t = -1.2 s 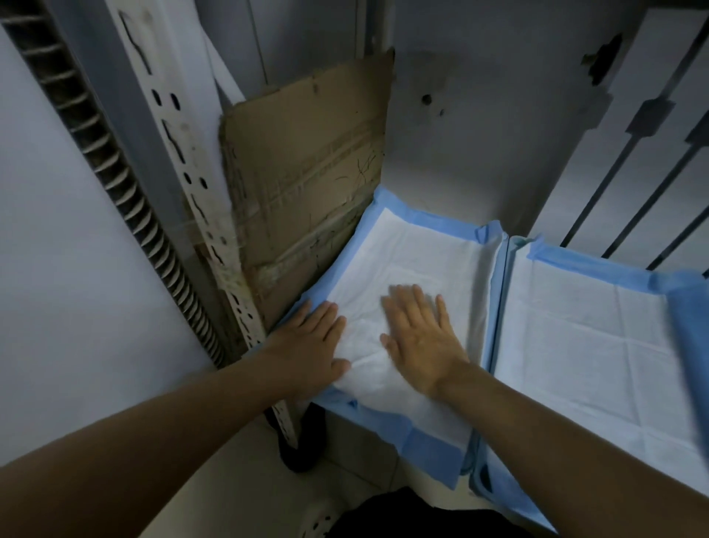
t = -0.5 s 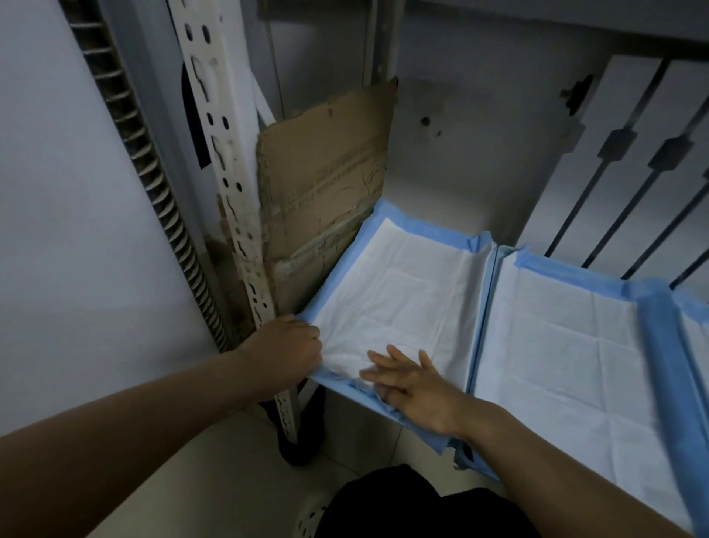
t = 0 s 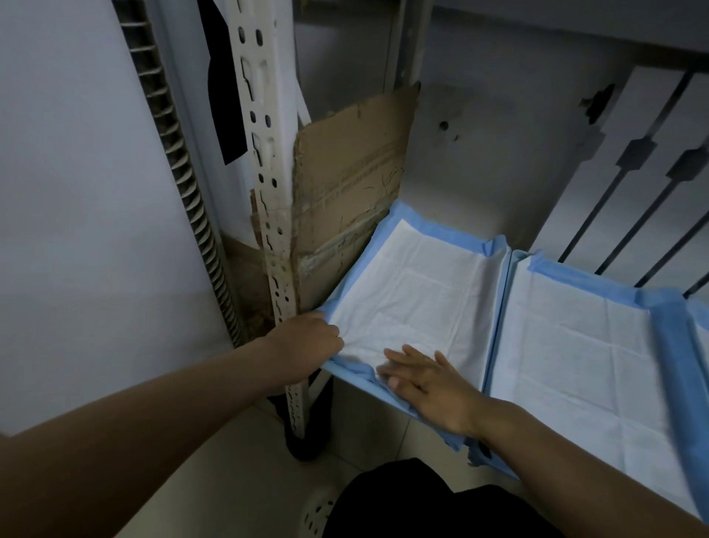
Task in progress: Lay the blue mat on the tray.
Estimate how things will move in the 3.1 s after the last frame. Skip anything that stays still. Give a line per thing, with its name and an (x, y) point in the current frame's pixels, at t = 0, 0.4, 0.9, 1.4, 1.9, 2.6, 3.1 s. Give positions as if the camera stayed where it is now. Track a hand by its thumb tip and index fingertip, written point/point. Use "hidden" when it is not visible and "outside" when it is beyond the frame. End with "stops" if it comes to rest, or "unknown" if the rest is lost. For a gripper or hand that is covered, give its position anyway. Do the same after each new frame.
left hand: (296, 354)/(312, 358) (309, 346)/(316, 347) (313, 351)/(323, 349) (418, 441)/(432, 396) (424, 427)/(419, 410) (461, 391)/(461, 327) (459, 395)/(461, 328)
right hand: (389, 375)/(373, 364) (338, 361)/(327, 342) (437, 400)/(446, 424) (448, 404)/(429, 397) (464, 354)/(464, 349) (476, 306)/(470, 286) (486, 281)/(481, 254)

